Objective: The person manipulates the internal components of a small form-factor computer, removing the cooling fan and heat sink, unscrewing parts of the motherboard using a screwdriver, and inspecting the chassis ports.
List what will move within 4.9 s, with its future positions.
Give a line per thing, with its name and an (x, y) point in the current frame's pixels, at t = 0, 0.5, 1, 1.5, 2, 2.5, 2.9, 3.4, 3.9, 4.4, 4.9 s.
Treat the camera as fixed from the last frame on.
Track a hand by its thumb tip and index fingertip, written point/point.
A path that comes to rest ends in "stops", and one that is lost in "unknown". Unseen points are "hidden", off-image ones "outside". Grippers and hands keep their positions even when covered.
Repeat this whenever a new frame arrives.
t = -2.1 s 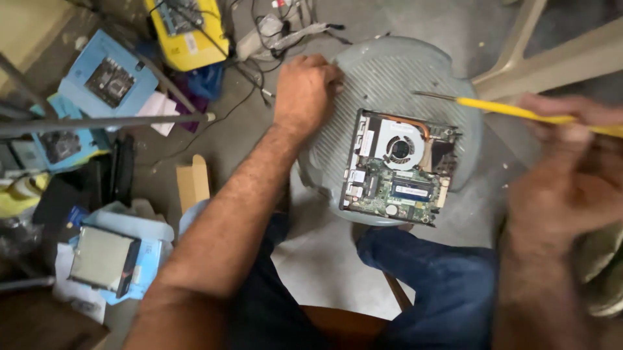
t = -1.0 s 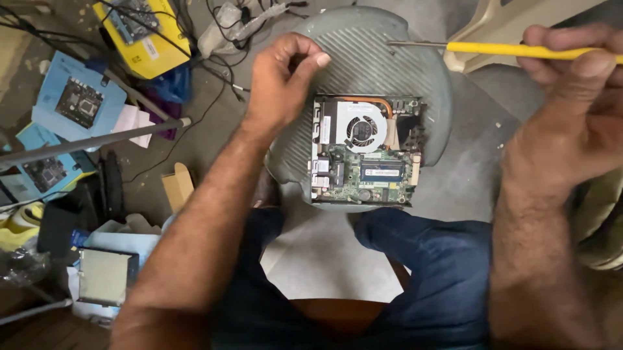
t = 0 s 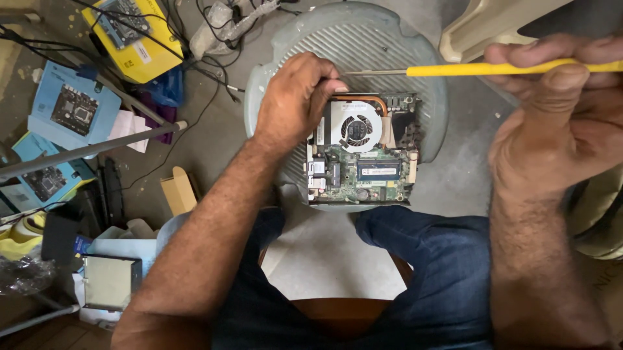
yellow-handled screwdriver: (506, 69) (531, 96) (435, 132) (419, 134) (523, 61) (528, 43) (524, 44) (515, 47) (511, 52) (516, 60) (512, 77)
open mini computer chassis: (362, 149) (362, 149) (359, 143) (340, 131) stops
left hand: (344, 85)/(331, 79) (320, 64)/(309, 60) (305, 89)/(289, 91) (288, 58)/(273, 60) (307, 45)/(289, 49) (339, 69)/(330, 65) (320, 64)/(324, 70) (325, 68)/(327, 79) (330, 70)/(331, 80) (350, 100)/(352, 91) (356, 104)/(366, 94)
right hand: (566, 61)/(572, 50) (593, 54)/(566, 45) (420, 103)/(428, 103) (404, 104)/(407, 108) (549, 33)/(542, 34) (589, 31)/(594, 17) (614, 37)/(577, 36) (604, 50)/(558, 41) (593, 59)/(553, 40) (590, 58)/(574, 40) (523, 66)/(553, 51)

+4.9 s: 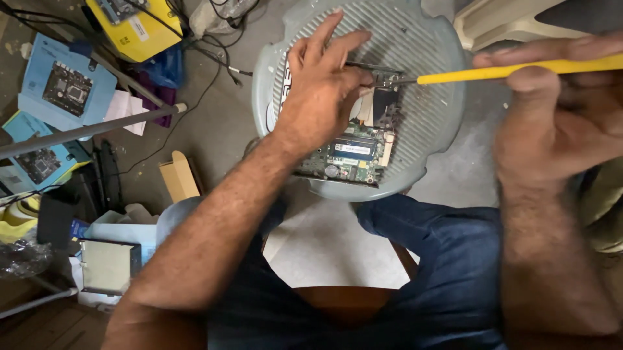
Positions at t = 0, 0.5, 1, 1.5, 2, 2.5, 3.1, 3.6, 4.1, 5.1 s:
yellow-handled screwdriver: (516, 71) (507, 74) (494, 76) (422, 58) (406, 65) (409, 57) (411, 46) (428, 58) (421, 57) (417, 59)
left hand: (359, 96)/(370, 86) (340, 94)/(369, 87) (342, 91)/(367, 87) (381, 103)/(381, 79) (388, 90)/(388, 81) (389, 93)/(385, 73) (389, 90)/(380, 76) (393, 90)/(389, 73) (397, 96)/(389, 75) (395, 94)/(387, 81)
right hand: (527, 60)/(559, 45) (505, 63)/(542, 49) (484, 62)/(528, 53) (402, 57)/(444, 41) (409, 72)/(420, 38) (396, 57)/(434, 36) (397, 64)/(412, 39) (396, 62)/(421, 51) (399, 59)/(426, 45) (401, 71)/(432, 45)

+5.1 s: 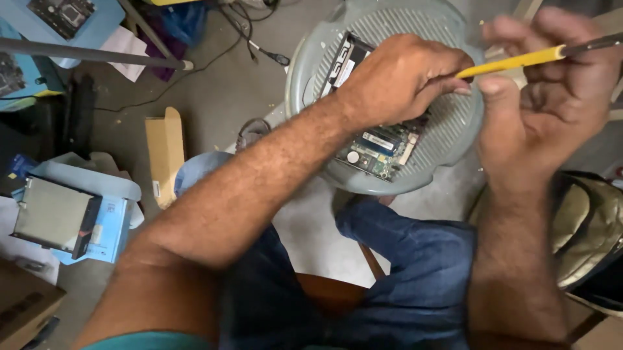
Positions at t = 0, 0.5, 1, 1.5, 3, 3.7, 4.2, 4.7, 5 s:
yellow-handled screwdriver: (512, 62) (512, 67) (505, 70) (514, 64) (518, 73) (522, 65) (528, 73) (555, 104) (506, 51)
left hand: (467, 92)/(460, 79) (463, 87)/(461, 74) (470, 91)/(452, 78) (470, 87)/(469, 72) (473, 99)/(469, 78) (469, 85)/(459, 75) (462, 90)/(458, 75) (431, 27)/outside (417, 9)/outside
right hand: (491, 70)/(533, 53) (490, 65)/(518, 56) (478, 67)/(518, 57) (485, 71)/(512, 64) (502, 76)/(526, 64) (502, 69)/(524, 62) (502, 70)/(522, 67) (556, 73)/(564, 66) (484, 53)/(487, 45)

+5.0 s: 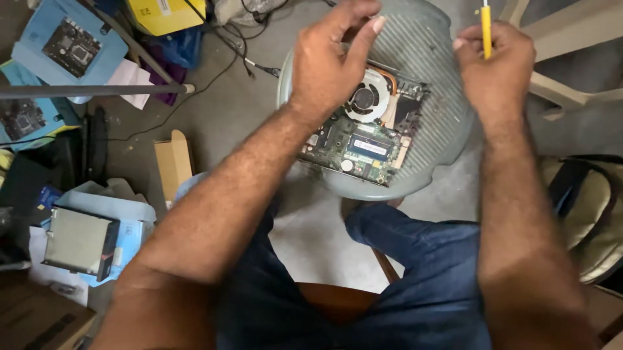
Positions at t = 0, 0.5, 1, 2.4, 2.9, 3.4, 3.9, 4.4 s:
yellow-handled screwdriver: (487, 44) (468, 51) (467, 82) (570, 59) (566, 58) (558, 62) (540, 74) (524, 75)
left hand: (378, 24)/(374, 6) (378, 28)/(376, 13) (420, 90)/(423, 71) (402, 69)/(397, 60) (402, 70)/(396, 63) (395, 73)/(393, 64) (386, 108)/(394, 103) (388, 113)/(391, 106)
right hand: (465, 49)/(466, 41) (453, 50)/(452, 43) (431, 73)/(433, 69) outside/(599, 60) outside/(588, 57) (602, 75)/(568, 57) (530, 76)/(553, 58) (501, 75)/(534, 65)

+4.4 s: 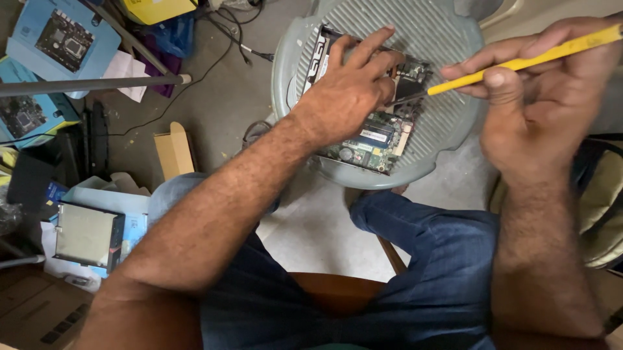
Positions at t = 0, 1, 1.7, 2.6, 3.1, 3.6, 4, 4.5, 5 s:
yellow-handled screwdriver: (521, 64) (506, 68) (450, 83) (442, 84) (438, 86) (453, 79) (449, 79) (449, 79) (451, 86)
left hand: (380, 104)/(383, 97) (368, 108)/(384, 99) (404, 125)/(390, 99) (407, 116)/(400, 99) (417, 115)/(408, 99) (409, 110)/(401, 98) (410, 110)/(402, 100) (421, 109)/(419, 95) (417, 119)/(411, 107)
right hand: (496, 64)/(532, 53) (481, 69)/(516, 58) (419, 96)/(464, 71) (437, 97)/(437, 85) (438, 85)/(438, 79) (447, 97)/(451, 81) (449, 99)/(449, 79) (461, 91)/(450, 81) (437, 90)/(447, 81)

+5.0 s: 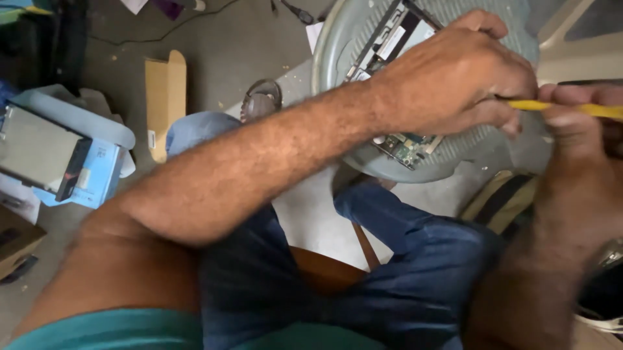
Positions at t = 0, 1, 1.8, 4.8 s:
left hand: (527, 135)/(518, 119) (512, 126)/(510, 115) (521, 130)/(528, 104) outside
right hand: (557, 109)/(569, 102) (562, 119)/(560, 116) (554, 130)/(557, 120) (519, 38)/(529, 41)

